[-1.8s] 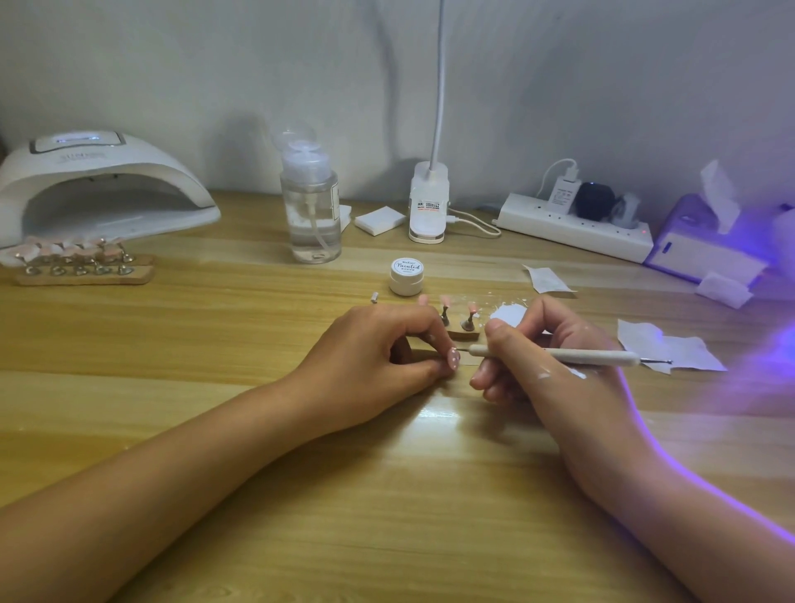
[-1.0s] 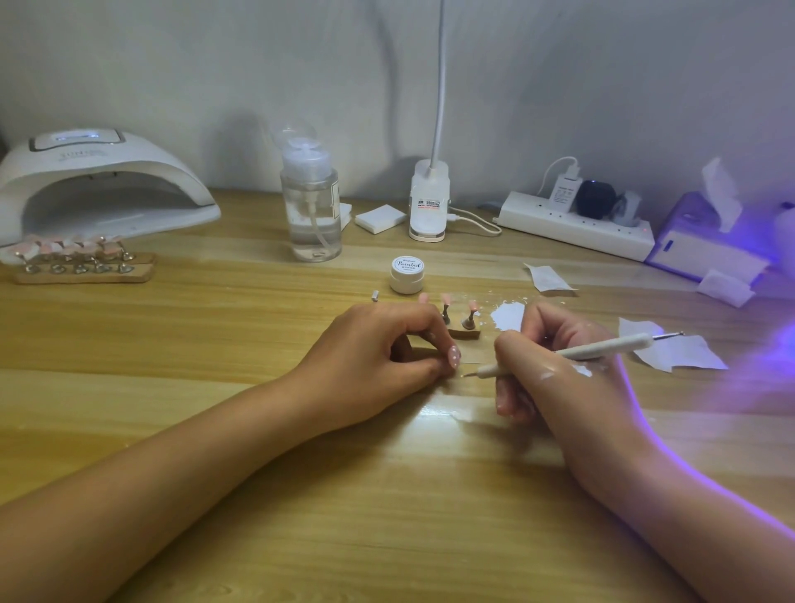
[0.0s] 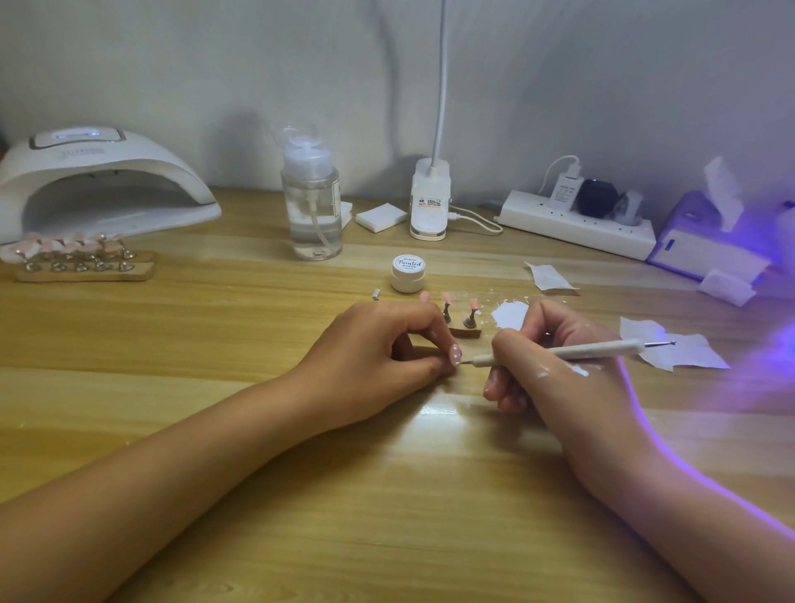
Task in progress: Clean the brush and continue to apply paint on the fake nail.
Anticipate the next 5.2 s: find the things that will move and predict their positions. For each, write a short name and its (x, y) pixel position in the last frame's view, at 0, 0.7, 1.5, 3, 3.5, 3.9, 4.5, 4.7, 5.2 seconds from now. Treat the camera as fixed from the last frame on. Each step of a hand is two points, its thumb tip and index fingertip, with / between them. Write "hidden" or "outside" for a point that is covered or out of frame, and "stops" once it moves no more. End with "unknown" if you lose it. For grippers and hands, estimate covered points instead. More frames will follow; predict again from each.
white dotting tool: (565, 353) (567, 353) (568, 353) (664, 331) (657, 333) (651, 331) (648, 332) (648, 332) (627, 332)
pink fake nail on metal stand: (455, 356) (454, 356) (455, 356) (397, 264) (403, 287) (402, 291) (378, 288) stops
pink fake nail on metal stand: (425, 297) (425, 297) (425, 297) (425, 297) (425, 297) (425, 297) (425, 297) (425, 297) (394, 278)
wooden nail stand holder strip: (450, 329) (450, 329) (450, 329) (450, 329) (450, 329) (424, 310) (406, 308) (406, 310) (361, 305)
left hand: (449, 363)/(455, 359) (450, 362)/(454, 360) (449, 363)/(454, 361) (397, 293)/(404, 287) (408, 314)/(408, 309) (403, 315)/(403, 310) (396, 317)/(400, 288) (395, 315)/(400, 287) (404, 303)/(398, 291)
right hand: (491, 347)/(518, 360) (494, 346)/(523, 363) (493, 344)/(524, 364) (603, 271)/(606, 314) (587, 280)/(598, 318) (586, 281)/(595, 319) (584, 277)/(596, 319) (583, 278)/(594, 320) (565, 272)/(574, 319)

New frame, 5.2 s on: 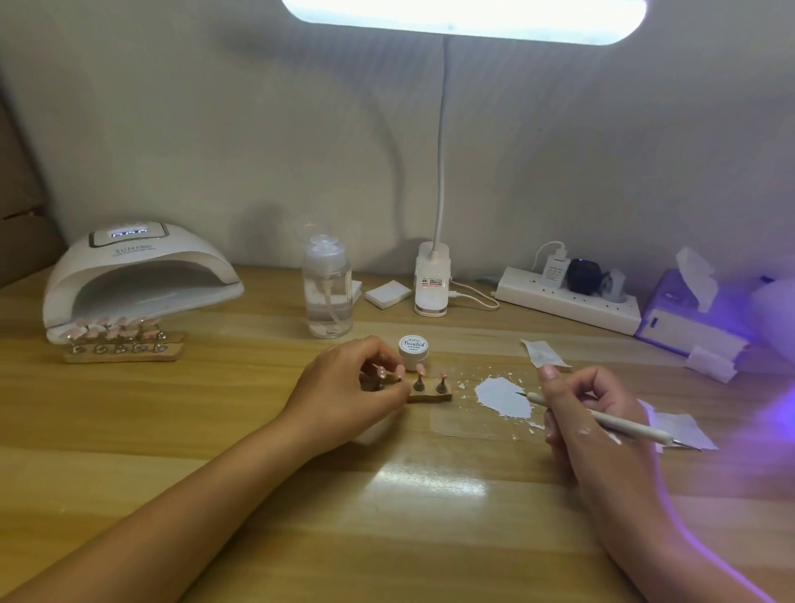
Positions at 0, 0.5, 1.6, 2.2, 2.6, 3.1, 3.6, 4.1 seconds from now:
white dotting tool: (609, 421) (606, 413) (612, 407) (579, 412) (577, 413) (608, 406) (586, 425) (581, 425)
pink fake nail on metal stand: (400, 373) (400, 375) (500, 426) (489, 428) stops
left hand: (409, 385)/(403, 374) (404, 383)/(399, 382) (487, 428)/(493, 428) (481, 427)/(486, 431) (478, 428)/(490, 433) (483, 427)/(489, 426) (477, 430)/(481, 429) (470, 429)/(480, 431)
right hand: (551, 363)/(562, 406) (544, 362)/(549, 390) (558, 382)/(583, 405) (535, 393)/(555, 410) (535, 387)/(551, 406) (547, 355)/(552, 362) (512, 407)/(539, 424) (507, 407)/(536, 426)

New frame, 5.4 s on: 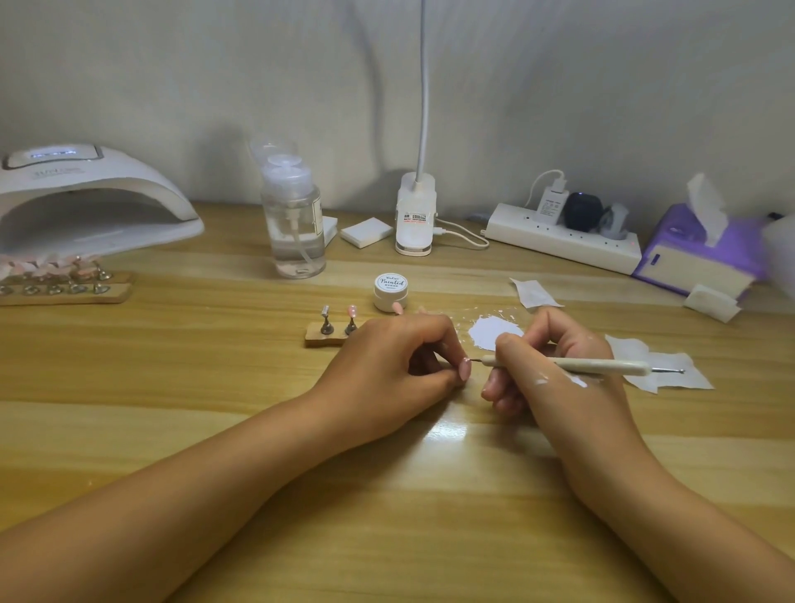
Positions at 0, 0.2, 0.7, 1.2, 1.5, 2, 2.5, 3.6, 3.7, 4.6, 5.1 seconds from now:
white dotting tool: (575, 366) (575, 365) (590, 334) (563, 345) (583, 339) (577, 367) (574, 367) (586, 366) (578, 367) stops
right hand: (498, 352)/(518, 367) (494, 349)/(523, 368) (544, 302)/(548, 321) (518, 327)/(544, 346) (532, 310)/(553, 330) (486, 348)/(524, 366) (494, 352)/(528, 371) (510, 355)/(539, 368) (493, 351)/(531, 368) (492, 352)/(528, 369) (499, 358)/(525, 372)

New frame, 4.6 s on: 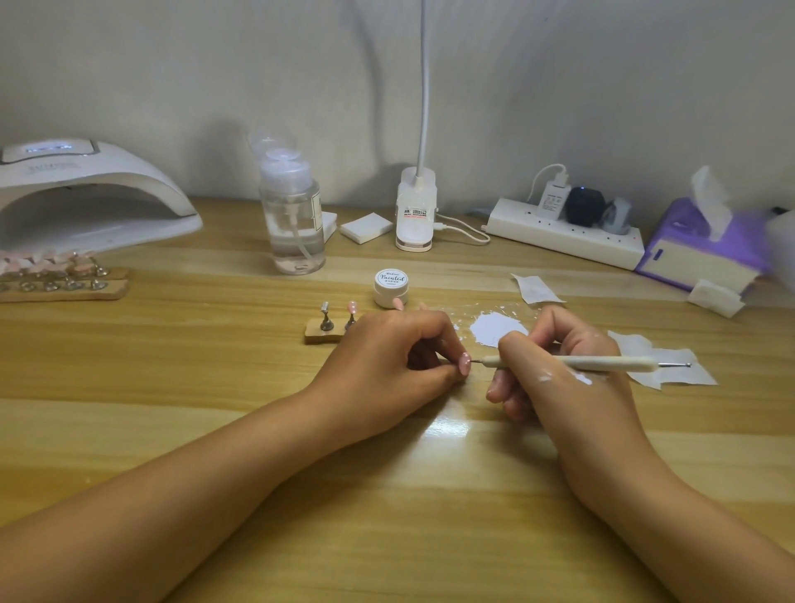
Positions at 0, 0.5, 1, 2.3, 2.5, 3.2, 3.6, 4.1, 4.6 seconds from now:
white dotting tool: (579, 363) (577, 364) (589, 328) (579, 362) (579, 362) (579, 361) (580, 362) (579, 362) (586, 361)
right hand: (494, 348)/(531, 365) (501, 354)/(527, 368) (544, 304)/(556, 321) (491, 349)/(525, 363) (499, 354)/(521, 363) (492, 350)/(520, 363) (492, 348)/(520, 360) (498, 340)/(521, 357) (503, 343)/(530, 356)

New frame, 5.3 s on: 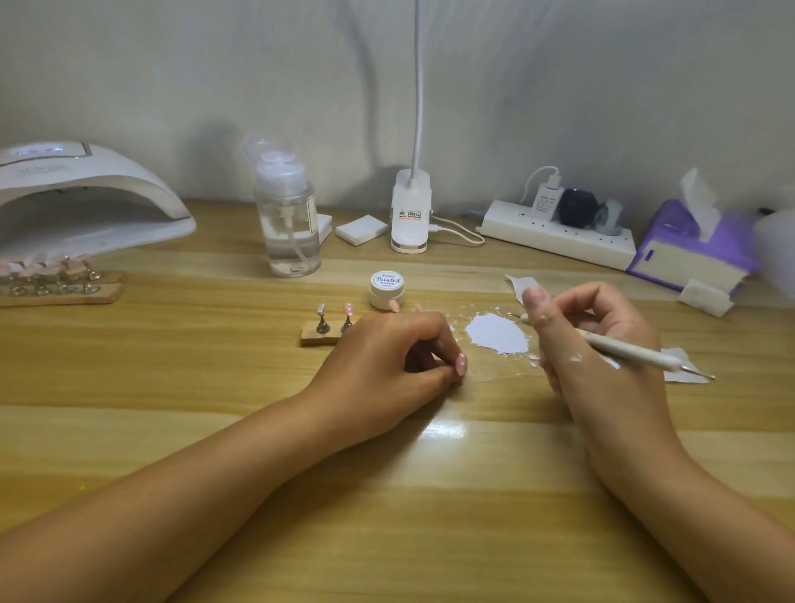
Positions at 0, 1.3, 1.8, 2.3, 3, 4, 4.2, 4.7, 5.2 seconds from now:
white dotting tool: (611, 347) (579, 364) (573, 366) stops
right hand: (529, 278)/(549, 320) (495, 309)/(511, 335) (497, 362)/(521, 374) (491, 354)/(523, 368) (498, 348)/(529, 366) (493, 337)/(523, 359) (498, 357)/(521, 370) (497, 364)/(522, 373) (497, 364)/(519, 375)

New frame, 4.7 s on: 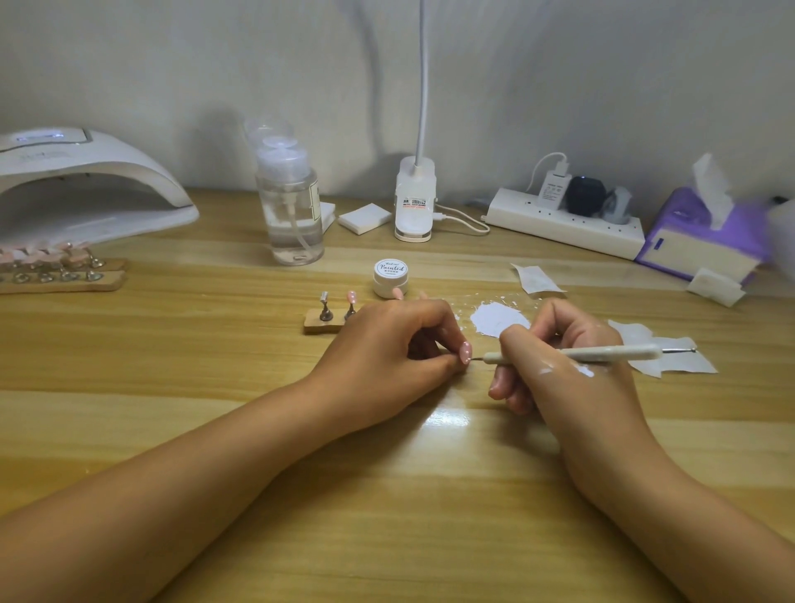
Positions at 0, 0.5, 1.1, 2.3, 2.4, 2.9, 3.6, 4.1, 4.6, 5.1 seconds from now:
white dotting tool: (583, 354) (579, 355) (604, 332) (587, 347) (584, 350) (579, 352) (577, 353) (584, 350) (584, 358) (581, 360)
pink fake nail on metal stand: (466, 353) (465, 352) (463, 355) (463, 352) (464, 353) (463, 352) (464, 351) (465, 352) (456, 320) (369, 288)
left hand: (459, 358)/(463, 356) (459, 358)/(461, 357) (455, 359)/(462, 359) (459, 355)/(464, 356) (459, 356)/(465, 355) (459, 356)/(466, 355) (458, 357)/(466, 356) (459, 356)/(464, 356) (454, 320)/(461, 320) (382, 293)/(370, 291)
right hand: (502, 351)/(527, 361) (502, 352)/(524, 362) (539, 282)/(555, 315) (498, 318)/(531, 338) (498, 337)/(533, 350) (500, 350)/(522, 361) (501, 348)/(524, 361) (498, 332)/(534, 348) (528, 293)/(537, 316) (512, 301)/(523, 320)

